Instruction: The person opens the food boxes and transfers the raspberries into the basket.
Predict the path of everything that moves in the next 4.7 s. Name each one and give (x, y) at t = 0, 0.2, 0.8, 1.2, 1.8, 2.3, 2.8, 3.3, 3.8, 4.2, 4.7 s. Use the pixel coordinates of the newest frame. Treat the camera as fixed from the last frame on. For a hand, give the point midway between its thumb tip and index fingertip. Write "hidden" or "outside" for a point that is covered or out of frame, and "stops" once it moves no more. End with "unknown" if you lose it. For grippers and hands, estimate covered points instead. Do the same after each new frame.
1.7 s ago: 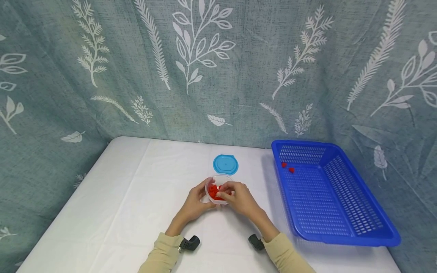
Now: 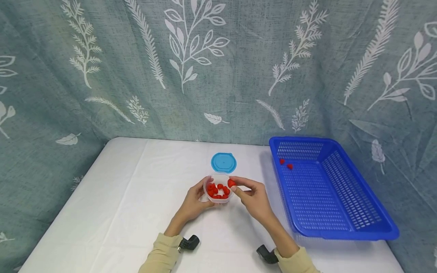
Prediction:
red raspberry: (231, 183) (233, 182) (281, 151) (304, 129) (304, 132) (302, 141) (302, 154) (298, 162) (298, 163) (295, 164) (295, 164)
right hand: (235, 181) (237, 181) (284, 152) (305, 130) (305, 133) (304, 141) (303, 154) (300, 162) (299, 163) (299, 159) (292, 138)

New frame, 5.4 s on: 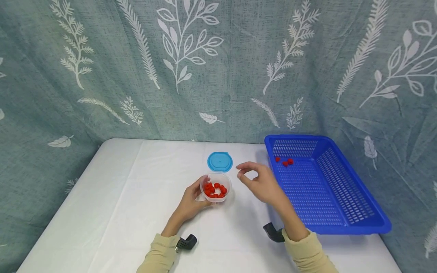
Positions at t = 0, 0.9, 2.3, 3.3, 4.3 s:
right hand: (242, 172) (222, 188) (222, 188) (220, 186) (224, 187)

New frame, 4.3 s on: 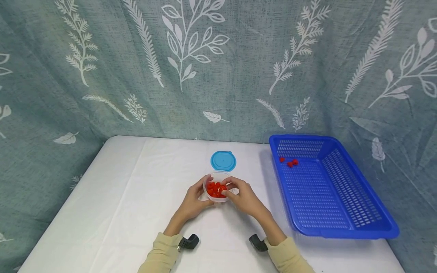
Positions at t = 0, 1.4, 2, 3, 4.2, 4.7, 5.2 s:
red raspberry: (223, 188) (269, 154) (288, 144) (287, 165) (289, 169) stops
right hand: (227, 187) (273, 155) (290, 143) (289, 166) (292, 155) (278, 145) (242, 171)

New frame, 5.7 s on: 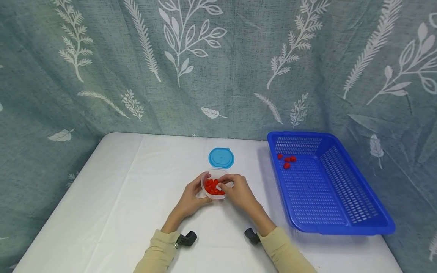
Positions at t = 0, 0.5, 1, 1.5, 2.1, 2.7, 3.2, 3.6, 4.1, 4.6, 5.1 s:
red raspberry: hidden hidden hidden hidden (220, 186) (224, 187) (232, 184) (251, 169) (281, 144) (294, 134) (298, 138)
right hand: (224, 181) (221, 190) (221, 189) (220, 187) (221, 186) (228, 187) (236, 183) (255, 170) (282, 145) (297, 135) (299, 137)

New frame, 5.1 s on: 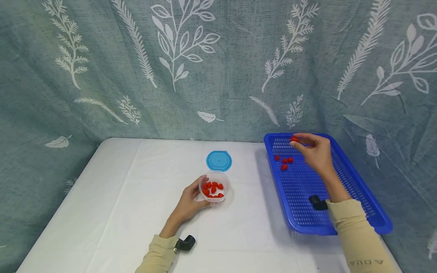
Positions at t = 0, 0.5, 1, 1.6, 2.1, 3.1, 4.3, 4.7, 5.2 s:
red raspberry: (294, 140) (303, 143) (305, 152) (299, 158) (298, 159) hidden (294, 160) stops
right hand: (295, 139) (303, 144) (306, 152) (300, 158) (298, 159) (269, 147) (218, 186) (217, 190) (218, 191)

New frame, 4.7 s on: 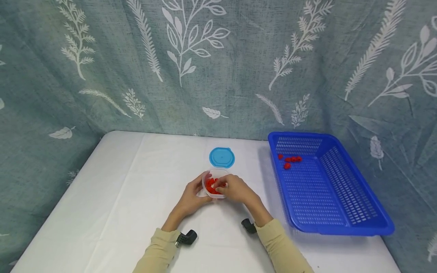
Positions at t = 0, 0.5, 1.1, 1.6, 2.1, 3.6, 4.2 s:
red raspberry: hidden hidden hidden (220, 183) (223, 183) (300, 130) (311, 134)
right hand: (221, 187) (222, 188) (222, 187) (222, 185) (226, 184) (301, 129) (311, 134)

